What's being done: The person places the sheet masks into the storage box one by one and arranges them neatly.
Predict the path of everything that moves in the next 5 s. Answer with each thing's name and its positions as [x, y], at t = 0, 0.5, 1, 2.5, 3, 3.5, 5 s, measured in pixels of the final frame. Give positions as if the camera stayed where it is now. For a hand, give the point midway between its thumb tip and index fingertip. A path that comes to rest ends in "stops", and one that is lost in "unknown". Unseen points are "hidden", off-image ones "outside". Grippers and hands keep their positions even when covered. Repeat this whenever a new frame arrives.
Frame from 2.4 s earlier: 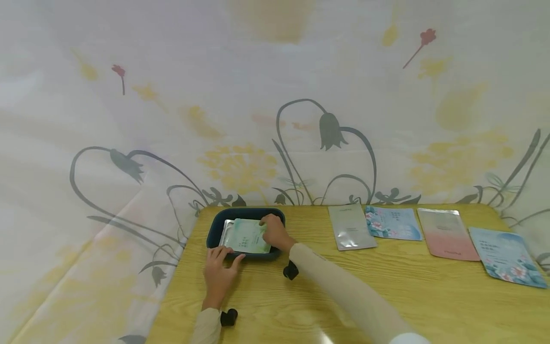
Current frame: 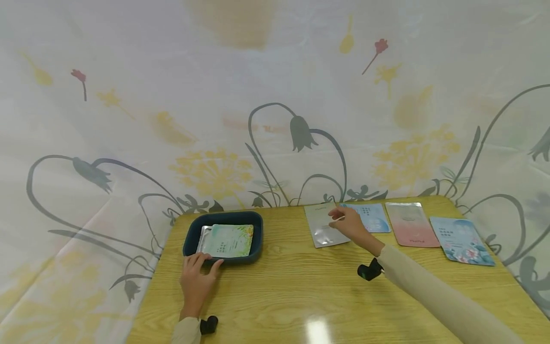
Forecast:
silver sheet mask packet: [326, 225] [326, 225] [326, 224] [313, 231] [301, 226] [289, 222] [255, 224]
right hand: [330, 219] [343, 229] [344, 236] [335, 233] [325, 225] [314, 220] [278, 218]

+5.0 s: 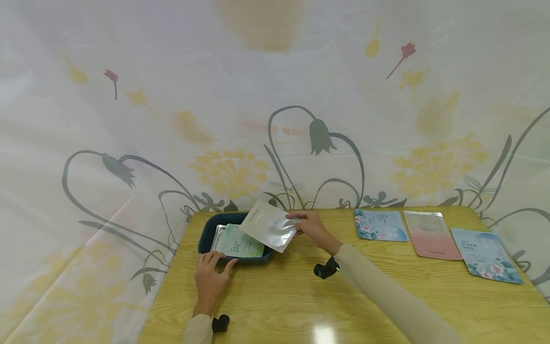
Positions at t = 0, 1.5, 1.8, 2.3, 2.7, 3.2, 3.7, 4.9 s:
silver sheet mask packet: [270, 226] [242, 240] stops
right hand: [292, 221] [261, 235] [259, 235] [270, 230] [286, 225] [309, 218] [327, 218] [379, 213]

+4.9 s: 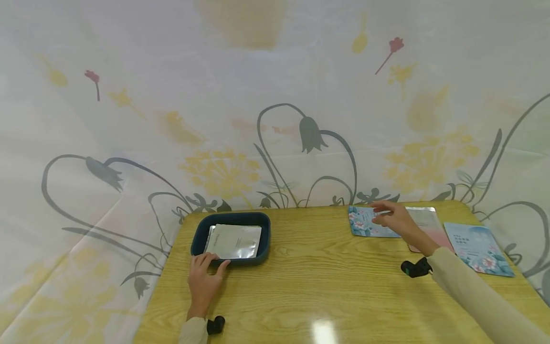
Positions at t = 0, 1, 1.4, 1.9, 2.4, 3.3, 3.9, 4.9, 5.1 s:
blue floral sheet mask packet: [374, 222] [374, 222] [374, 222] [371, 223] [364, 228] [345, 223] [326, 222] [292, 226] [286, 226]
right hand: [372, 210] [388, 218] [389, 221] [384, 226] [380, 228] [365, 222] [346, 223] [314, 225] [307, 225]

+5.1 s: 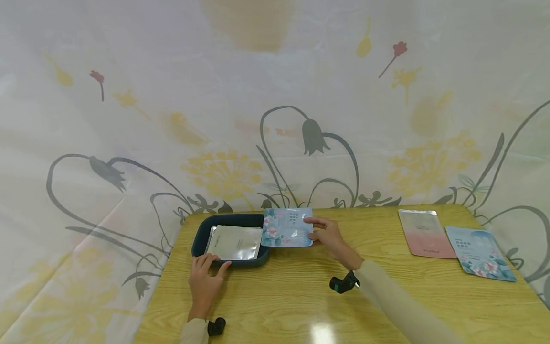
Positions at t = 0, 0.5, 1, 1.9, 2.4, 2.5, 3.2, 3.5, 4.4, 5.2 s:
blue floral sheet mask packet: [287, 227] [270, 229] [252, 232] [235, 240] stops
right hand: [309, 227] [290, 229] [272, 231] [253, 239] [255, 239] [256, 239] [285, 231] [301, 231] [347, 227] [381, 229]

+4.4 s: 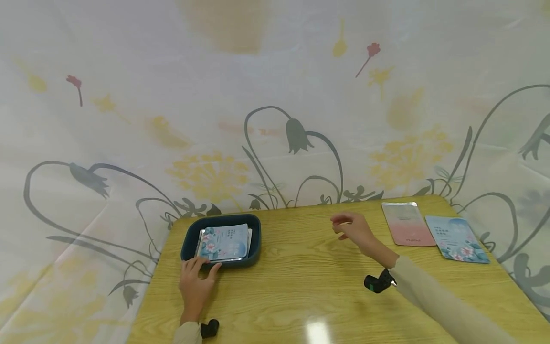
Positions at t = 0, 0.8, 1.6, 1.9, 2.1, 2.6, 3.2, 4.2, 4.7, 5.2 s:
pink and silver sheet mask packet: [408, 224] [408, 224] [408, 224] [408, 224] [408, 224] [408, 224] [404, 222] [368, 222] [353, 221] [332, 219]
right hand: [333, 222] [366, 222] [405, 226] [416, 230] [421, 233] [426, 234] [418, 236] [390, 226] [378, 221] [357, 218]

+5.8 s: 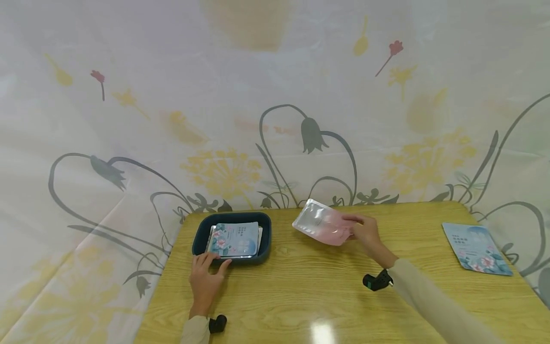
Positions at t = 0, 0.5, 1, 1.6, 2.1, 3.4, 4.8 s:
pink and silver sheet mask packet: [323, 224] [306, 224] [282, 224] [256, 230] [243, 232] [233, 239] [234, 239]
right hand: [350, 222] [332, 221] [307, 217] [280, 220] [265, 222] [252, 228] [295, 231]

